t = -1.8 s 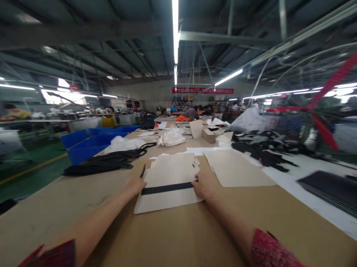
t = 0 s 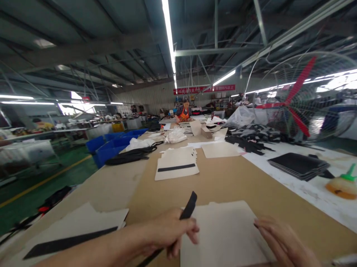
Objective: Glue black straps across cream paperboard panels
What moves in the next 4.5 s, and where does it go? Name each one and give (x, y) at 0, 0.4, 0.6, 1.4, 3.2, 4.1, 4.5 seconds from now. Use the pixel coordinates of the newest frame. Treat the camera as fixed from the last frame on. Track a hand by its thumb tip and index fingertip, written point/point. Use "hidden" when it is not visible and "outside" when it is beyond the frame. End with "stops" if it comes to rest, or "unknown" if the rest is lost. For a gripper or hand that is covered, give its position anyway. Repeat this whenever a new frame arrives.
bunch of black straps: (180, 222) (202, 251) (208, 252) (216, 246) (177, 250) (183, 228) (183, 229)
black strap: hidden hidden hidden hidden (230, 250) (219, 228) (218, 229)
left hand: (197, 229)/(196, 236) (231, 254)/(233, 264) (236, 257)/outside (245, 240)/(243, 261) (196, 256)/(192, 262) (194, 228)/(192, 228) (194, 230)/(193, 229)
right hand: (257, 238)/(251, 233) (223, 234)/(213, 218) (225, 239)/(214, 224) (232, 236)/(226, 223) (267, 235)/(264, 228) (252, 219)/(250, 216) (252, 220)/(249, 216)

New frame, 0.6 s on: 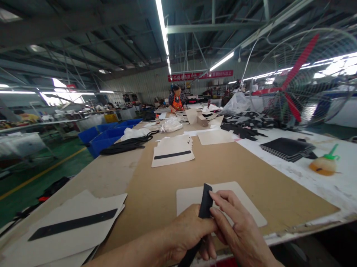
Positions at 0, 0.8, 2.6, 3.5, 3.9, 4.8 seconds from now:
bunch of black straps: (200, 222) (207, 217) (174, 223) (179, 205) (179, 206) (176, 209)
cream paperboard panel: (220, 206) (220, 206) (220, 206) (213, 208) (212, 209) (218, 212)
black strap: hidden hidden (220, 220) (211, 203) (211, 204) (214, 205)
left hand: (225, 224)/(227, 232) (233, 210)/(231, 227) (190, 226)/(187, 231) (189, 204)/(187, 205) (188, 206)/(188, 206) (183, 207)/(184, 208)
right hand: (215, 211)/(206, 199) (222, 208)/(217, 198) (253, 206)/(251, 201) (241, 195)/(239, 192) (242, 196)/(239, 193) (240, 200)/(242, 199)

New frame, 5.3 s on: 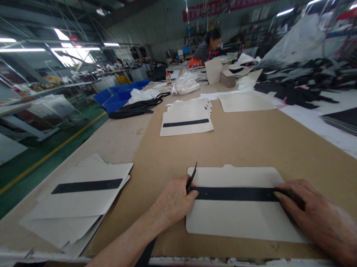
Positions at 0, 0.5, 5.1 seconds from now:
bunch of black straps: (186, 191) (190, 189) (189, 149)
black strap: (237, 194) (236, 193) (183, 127)
cream paperboard panel: (245, 102) (245, 102) (277, 190)
left hand: (194, 192)/(195, 190) (194, 192)/(194, 187) (220, 155)/(214, 146)
right hand: (278, 194)/(276, 191) (278, 192)/(274, 189) (316, 175)/(309, 181)

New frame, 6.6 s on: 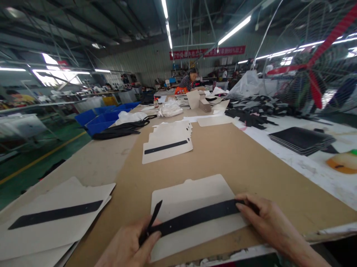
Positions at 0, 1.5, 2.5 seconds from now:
bunch of black straps: (146, 231) (152, 216) (143, 232)
black strap: (198, 216) (192, 203) (198, 207)
left hand: (160, 228)/(163, 228) (157, 211)/(160, 205) (157, 220)/(159, 218)
right hand: (238, 205)/(234, 205) (227, 194)/(224, 196) (227, 199)/(229, 198)

